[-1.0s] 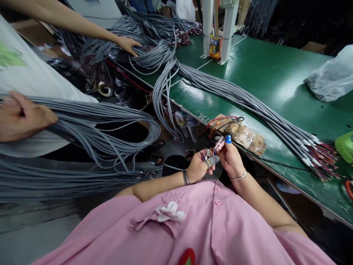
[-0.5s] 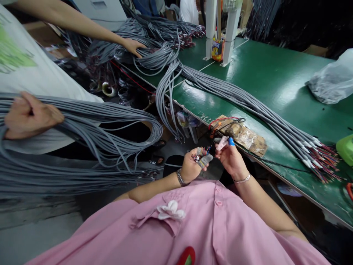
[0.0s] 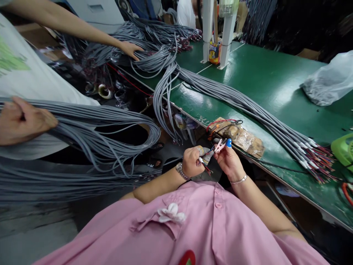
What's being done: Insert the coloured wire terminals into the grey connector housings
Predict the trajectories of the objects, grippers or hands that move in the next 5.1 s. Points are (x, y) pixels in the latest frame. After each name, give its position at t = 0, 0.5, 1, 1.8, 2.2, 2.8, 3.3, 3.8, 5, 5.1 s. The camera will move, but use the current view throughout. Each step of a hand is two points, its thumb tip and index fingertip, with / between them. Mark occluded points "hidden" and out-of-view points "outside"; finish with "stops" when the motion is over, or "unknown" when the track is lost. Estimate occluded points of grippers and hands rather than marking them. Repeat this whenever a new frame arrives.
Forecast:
grey cable with coloured wire ends: (205, 160) (205, 163) (193, 152) (208, 166) (209, 163) (205, 160) (209, 164) (208, 163) stops
left hand: (208, 155)/(207, 153) (211, 163)/(209, 160) (204, 154)/(210, 155) (214, 168)/(213, 172) (214, 165)/(211, 169) (210, 160)/(206, 166) (214, 165)/(210, 170) (213, 162)/(209, 172) (209, 159)/(206, 166) (210, 160)/(206, 166)
right hand: (227, 140)/(220, 144) (229, 141)/(219, 145) (225, 152)/(221, 154) (215, 164)/(216, 165) (215, 162)/(217, 163) (226, 154)/(220, 157) (217, 158)/(215, 159) (214, 158)/(215, 160) (216, 161)/(217, 163) (215, 162)/(216, 164)

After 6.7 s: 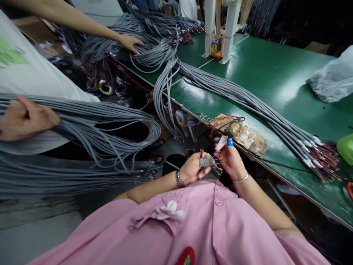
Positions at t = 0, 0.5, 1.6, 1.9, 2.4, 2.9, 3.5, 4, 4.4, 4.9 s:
left hand: (213, 159)/(211, 163) (213, 156)/(211, 159) (212, 156)/(210, 161) (216, 164)/(210, 169) (217, 165)/(212, 169) (214, 162)/(210, 166) (211, 158)/(207, 162) (210, 156)/(207, 161) (212, 155)/(210, 160) (216, 156)/(213, 159)
right hand: (230, 139)/(220, 143) (228, 138)/(220, 140) (232, 140)/(220, 145) (219, 156)/(217, 160) (219, 159)/(217, 162) (214, 157)/(215, 159) (225, 150)/(221, 156) (220, 154)/(220, 157) (226, 142)/(221, 147) (228, 138)/(222, 144)

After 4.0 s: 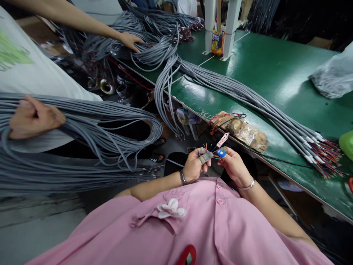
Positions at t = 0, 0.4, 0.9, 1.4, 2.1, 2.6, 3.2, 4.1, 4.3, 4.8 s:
right hand: (221, 151)/(221, 154) (228, 139)/(222, 144) (230, 135)/(224, 141) (230, 137)/(223, 140) (231, 134)/(220, 137) (230, 136)/(222, 139) (232, 136)/(222, 140) (217, 154)/(216, 157) (218, 156)/(218, 157) (210, 151)/(213, 153)

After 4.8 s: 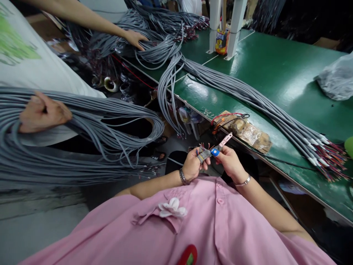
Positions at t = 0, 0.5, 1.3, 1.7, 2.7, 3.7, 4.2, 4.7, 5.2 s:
grey cable with coloured wire ends: (205, 151) (206, 149) (213, 150) (213, 150) (212, 149) (213, 149) (210, 150) (211, 149) (209, 151)
left hand: (209, 151)/(207, 156) (210, 149)/(207, 154) (217, 151)/(216, 156) (218, 151)/(216, 156) (219, 151)/(214, 157) (219, 152)/(214, 157) (216, 150)/(213, 155) (216, 150)/(213, 156) (214, 152)/(211, 157)
right hand: (212, 151)/(214, 153) (233, 139)/(224, 142) (233, 134)/(224, 140) (234, 134)/(223, 140) (231, 135)/(224, 141) stops

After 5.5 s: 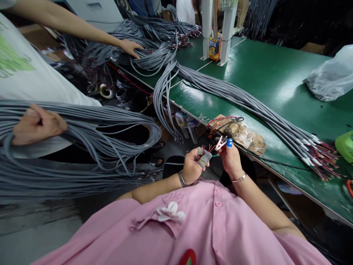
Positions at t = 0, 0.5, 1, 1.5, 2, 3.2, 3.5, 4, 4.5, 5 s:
right hand: (229, 140)/(220, 145) (226, 138)/(221, 141) (226, 138)/(221, 141) (215, 153)/(213, 152) (213, 156)/(214, 157) (228, 138)/(219, 141) (233, 138)/(218, 143) (213, 157)/(214, 157) (209, 157)/(211, 158) (228, 139)/(220, 144)

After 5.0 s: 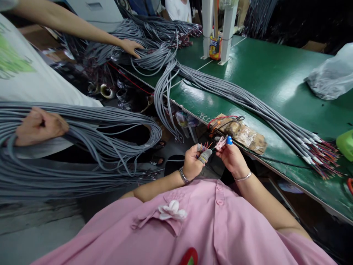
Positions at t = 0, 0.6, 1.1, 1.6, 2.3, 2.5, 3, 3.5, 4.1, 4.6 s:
grey cable with coloured wire ends: (206, 149) (208, 151) (207, 151) (207, 151) (209, 151) (209, 151) (207, 153) (207, 148) (206, 151) (201, 155)
left hand: (210, 151)/(207, 154) (213, 153)/(211, 152) (211, 153)/(209, 154) (214, 150)/(210, 152) (215, 152)/(211, 156) (215, 153)/(211, 157) (212, 154)/(208, 157) (213, 149)/(209, 152) (212, 153)/(207, 155) (209, 151)/(213, 146)
right hand: (229, 139)/(221, 143) (227, 138)/(223, 140) (229, 139)/(222, 142) (228, 140)/(221, 142) (229, 138)/(223, 142) (230, 138)/(224, 143) (227, 140)/(220, 143) (227, 140)/(223, 140) (232, 142)/(226, 145) (233, 150)/(229, 149)

